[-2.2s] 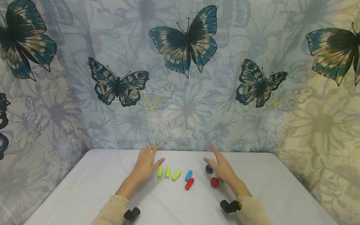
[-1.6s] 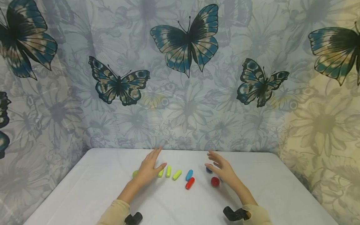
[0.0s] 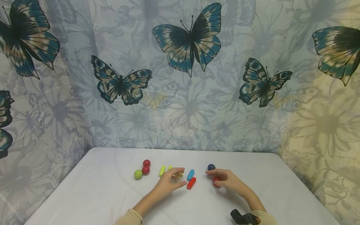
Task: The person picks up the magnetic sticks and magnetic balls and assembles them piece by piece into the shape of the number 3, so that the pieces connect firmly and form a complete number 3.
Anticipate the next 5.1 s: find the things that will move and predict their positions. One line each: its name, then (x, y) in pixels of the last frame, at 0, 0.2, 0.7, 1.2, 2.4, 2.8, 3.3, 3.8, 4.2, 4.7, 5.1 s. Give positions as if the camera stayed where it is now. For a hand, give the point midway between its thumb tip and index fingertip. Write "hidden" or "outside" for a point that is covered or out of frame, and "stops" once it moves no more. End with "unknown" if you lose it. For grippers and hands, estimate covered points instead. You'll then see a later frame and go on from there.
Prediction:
red magnetic stick: (191, 183) (191, 183) (191, 183) (191, 183) (191, 184) (192, 184) (189, 186) (189, 189) stops
left hand: (190, 177) (192, 179) (193, 182) (194, 184) (194, 184) (194, 186) (192, 188) (190, 191) stops

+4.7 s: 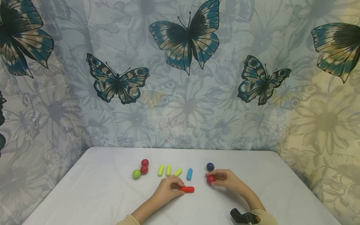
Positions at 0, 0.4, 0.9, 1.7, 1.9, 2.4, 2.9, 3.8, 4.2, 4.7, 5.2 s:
red magnetic ball: (211, 180) (209, 181) (206, 182) (201, 185) stops
left hand: (190, 191) (190, 191) (190, 191) (190, 191) (190, 191) (190, 191) (190, 191) (188, 185) (179, 176) (164, 165) (151, 163)
right hand: (214, 180) (212, 181) (209, 183) (205, 186) stops

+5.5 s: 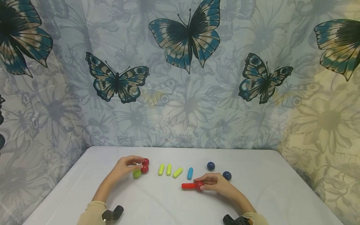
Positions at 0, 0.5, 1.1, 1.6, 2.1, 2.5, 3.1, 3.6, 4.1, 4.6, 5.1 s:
green magnetic ball: (137, 174) (137, 174) (136, 173) (135, 173) (136, 169) (147, 168) (159, 171) (169, 176) (173, 181) (175, 183) (176, 185)
left hand: (147, 164) (143, 170) (141, 171) (140, 171) (141, 168) (151, 167) (164, 169) (173, 174) (178, 179) (180, 182) (181, 184)

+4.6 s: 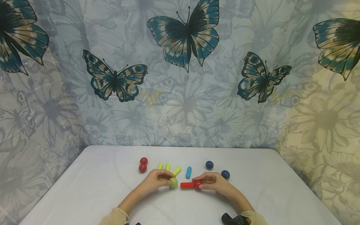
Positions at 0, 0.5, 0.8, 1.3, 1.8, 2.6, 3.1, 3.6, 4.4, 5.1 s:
left hand: (179, 181) (180, 183) (180, 184) (181, 184) (182, 185) (182, 184) (189, 184) stops

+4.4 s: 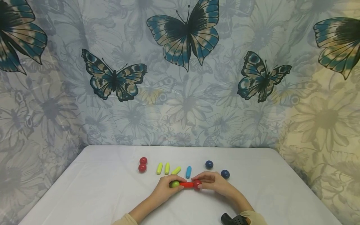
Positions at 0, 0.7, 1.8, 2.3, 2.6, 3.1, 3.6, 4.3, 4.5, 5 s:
light blue magnetic stick: (188, 172) (188, 172) (188, 172) (188, 172) (188, 172) (188, 172) (189, 171) (193, 172) (194, 172) (196, 173)
right hand: (201, 183) (200, 180) (197, 171) (194, 170) (194, 171) (192, 171) (192, 171) (197, 171) (198, 170) (200, 171)

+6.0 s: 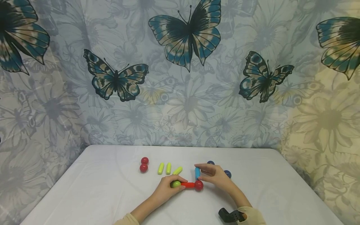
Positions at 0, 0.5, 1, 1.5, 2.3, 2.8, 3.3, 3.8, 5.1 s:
right hand: (202, 172) (202, 172) (202, 172) (203, 172) (206, 168) (216, 163) (225, 164) (228, 170) (229, 172)

